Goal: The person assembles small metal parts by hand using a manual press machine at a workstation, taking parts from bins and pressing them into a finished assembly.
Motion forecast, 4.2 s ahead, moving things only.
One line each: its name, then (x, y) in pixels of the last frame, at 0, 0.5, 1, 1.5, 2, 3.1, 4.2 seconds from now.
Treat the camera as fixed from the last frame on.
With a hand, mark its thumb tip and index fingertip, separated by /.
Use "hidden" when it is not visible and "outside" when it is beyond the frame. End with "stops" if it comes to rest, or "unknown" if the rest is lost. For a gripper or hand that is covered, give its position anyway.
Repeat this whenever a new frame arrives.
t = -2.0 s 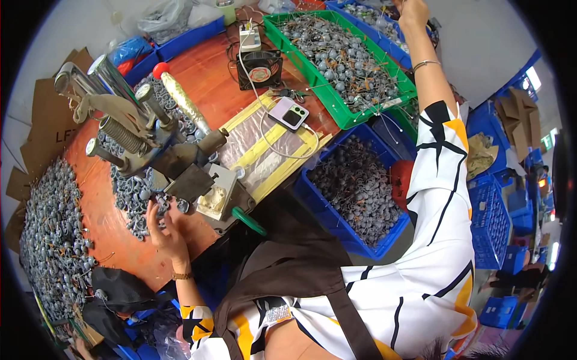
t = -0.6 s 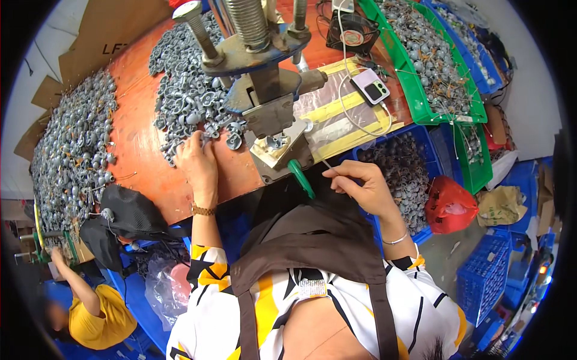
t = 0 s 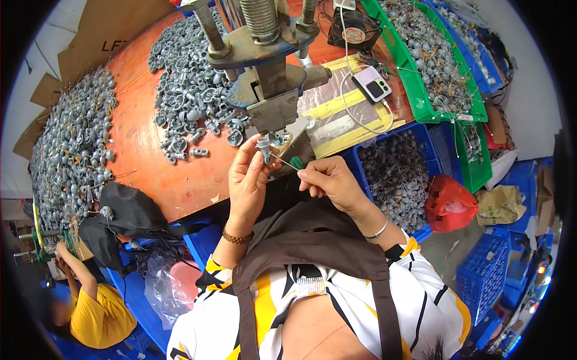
wire cable with grey ball end: (290, 165) (292, 171) (292, 157) (283, 150) (284, 152) (316, 194) hidden
small grey socket piece: (264, 147) (279, 166) (300, 153) (272, 140) (274, 138) (312, 214) hidden
grey domed shell: (280, 138) (280, 138) (280, 138) (280, 138) (280, 138) (330, 223) hidden
left hand: (261, 154)/(263, 135) (289, 178)/(293, 164) (237, 154)/(223, 142) (272, 152)/(266, 142) (273, 148)/(271, 139) (298, 222)/(305, 225) unknown
right hand: (301, 171)/(305, 188) (302, 172)/(298, 176) (310, 151)/(309, 147) (287, 154)/(286, 136) (321, 46)/(314, 40) (359, 105)/(357, 101) (430, 40)/(437, 39)

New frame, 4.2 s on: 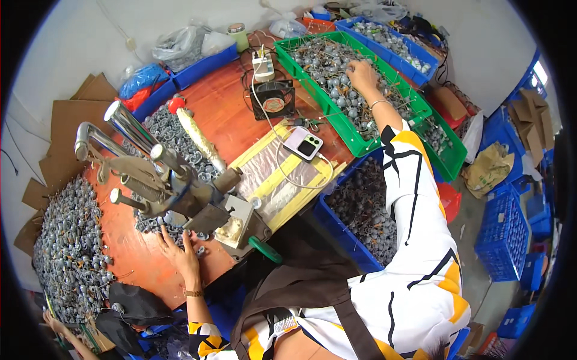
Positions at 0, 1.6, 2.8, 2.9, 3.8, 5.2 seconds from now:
wire cable with grey ball end: hidden hidden (305, 241) (304, 238) (309, 231) (271, 234)
grey domed shell: hidden (159, 240) (236, 229) (239, 225) (205, 292) (233, 227)

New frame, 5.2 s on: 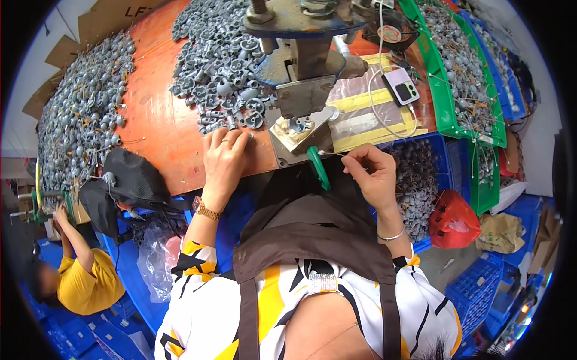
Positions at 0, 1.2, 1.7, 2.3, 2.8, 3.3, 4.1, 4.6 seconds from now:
press lever with red knob: (341, 45) (341, 45) (341, 45) (341, 45) (341, 45) (416, 26) (339, 46) (339, 46)
wire cable with grey ball end: (338, 155) (330, 166) (323, 151) (301, 137) (303, 140) (306, 138) (343, 189) hidden
grey domed shell: (300, 125) (300, 125) (300, 125) (300, 125) (300, 125) (300, 125) (320, 206) hidden
small grey socket piece: (242, 133) hidden (322, 147) (293, 128) (290, 130) (292, 125) (296, 194) hidden
left hand: (243, 144)/(249, 135) (322, 181)/(332, 166) (260, 149)/(245, 129) (287, 136)/(281, 127) (292, 138)/(293, 127) (290, 135)/(289, 124) (257, 192)/(266, 201) (213, 128)/(204, 118)
right hand: (346, 160)/(350, 162) (327, 161)/(318, 164) (328, 145)/(329, 140) (305, 138)/(309, 123) (343, 107)/(344, 94) (427, 43)/(422, 8) (446, 68)/(450, 61) (465, 80)/(466, 82)

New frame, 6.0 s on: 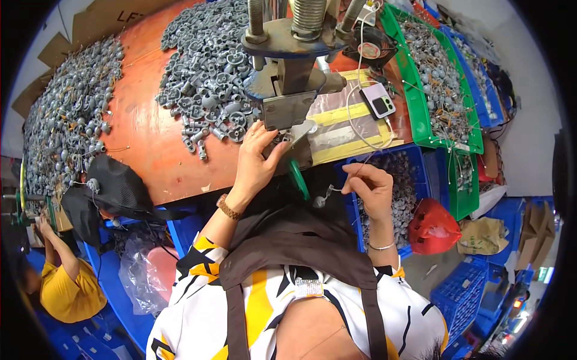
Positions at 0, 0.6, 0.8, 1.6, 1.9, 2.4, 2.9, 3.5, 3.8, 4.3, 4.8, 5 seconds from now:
press lever with red knob: (323, 63) hidden hidden hidden hidden hidden hidden hidden hidden hidden (336, 51) (339, 44)
wire cable with grey ball end: (339, 188) (327, 184) (315, 171) (295, 178) (297, 183) (296, 181) (300, 175) (315, 154) (284, 172) (284, 147) (295, 147) (287, 149)
small grey socket piece: hidden (202, 150) (208, 148) (280, 167) (291, 175) (287, 166) (300, 173) (315, 148) (279, 168) (277, 139) (283, 135) (275, 138)
left hand: (286, 147)/(279, 134) (213, 155)/(201, 145) (213, 155)/(204, 146) (272, 176)/(274, 162) (281, 183)/(283, 168) (279, 177)/(278, 164) (288, 191)/(300, 186) (216, 157)/(217, 152) (279, 176)/(277, 156) (277, 145)/(275, 133) stops
right hand: (356, 172)/(350, 171) (340, 184)/(333, 185) (323, 180)/(320, 185) (300, 186)/(309, 189) (301, 190)/(307, 190) (303, 191)/(310, 193) (307, 169)/(297, 175) (321, 151)/(324, 145) (290, 168)/(287, 159) (290, 154)/(295, 149) outside outside

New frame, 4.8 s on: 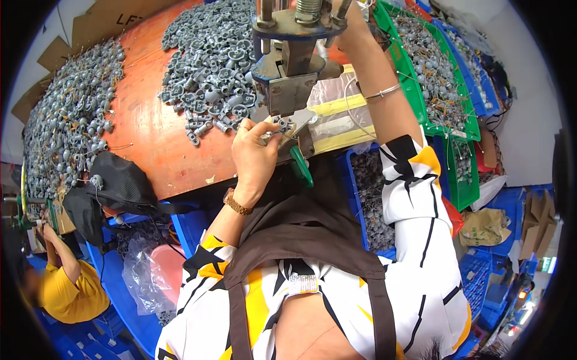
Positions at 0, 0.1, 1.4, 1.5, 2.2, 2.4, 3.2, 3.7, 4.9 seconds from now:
press lever with red knob: (323, 45) (323, 36) (311, 52) stops
wire cable with grey ball end: hidden hidden hidden hidden (449, 81) (470, 72) (457, 63) (420, 138) (274, 159)
grey domed shell: hidden hidden hidden hidden hidden (171, 106) (263, 132) (277, 130) (277, 130)
left hand: (275, 137)/(272, 127) (274, 138)/(271, 128) (71, 130)/(71, 122) (128, 103)/(127, 94) (193, 103)/(185, 97) (179, 104)/(171, 97) (269, 142)/(261, 125) (237, 131)/(227, 120) (250, 155)/(248, 140)
right hand: outside outside (415, 81)/(418, 84) (418, 88)/(421, 93) (459, 72)/(458, 68) (488, 60)/(484, 51) (475, 51)/(471, 47) (445, 101)/(439, 123) (293, 167)/(301, 170)

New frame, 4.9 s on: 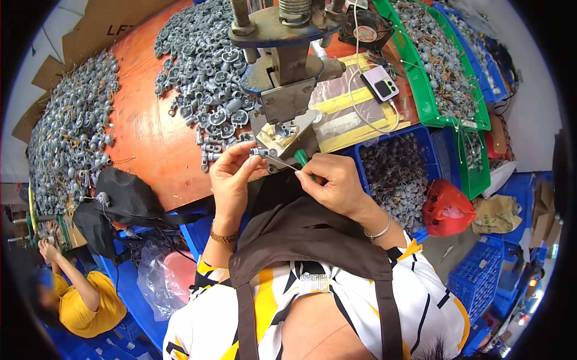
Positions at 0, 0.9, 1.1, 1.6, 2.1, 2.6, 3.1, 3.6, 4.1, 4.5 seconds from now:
press lever with red knob: (318, 50) (318, 50) (318, 50) (318, 50) (318, 50) (372, 158) (293, 7) stops
wire cable with grey ball end: (283, 163) (308, 152) (297, 165) (288, 143) (291, 142) (299, 145) (321, 188) hidden hidden hidden
grey domed shell: (285, 130) (285, 130) (285, 130) (285, 130) (285, 130) (285, 130) (321, 210) hidden hidden hidden
small grey socket piece: (259, 153) (305, 146) (289, 162) (279, 132) (276, 130) (283, 133) (316, 207) hidden hidden hidden
left hand: (258, 159)/(255, 143) (238, 153)/(226, 136) (287, 170)/(280, 152) (278, 142)/(274, 131) (274, 142)/(276, 129) (279, 143)/(279, 131) (299, 206)/(305, 214) (105, 134)/(96, 130) (242, 144)/(215, 117) (172, 83)/(153, 75)
right hand: (304, 171)/(312, 174) (312, 144)/(311, 140) (299, 156)/(296, 151) (290, 144)/(291, 123) (334, 29)/(322, 24) (349, 174)/(367, 170) (366, 64)/(363, 63) (425, 38)/(422, 31) (468, 34)/(468, 38) (524, 51)/(518, 46)

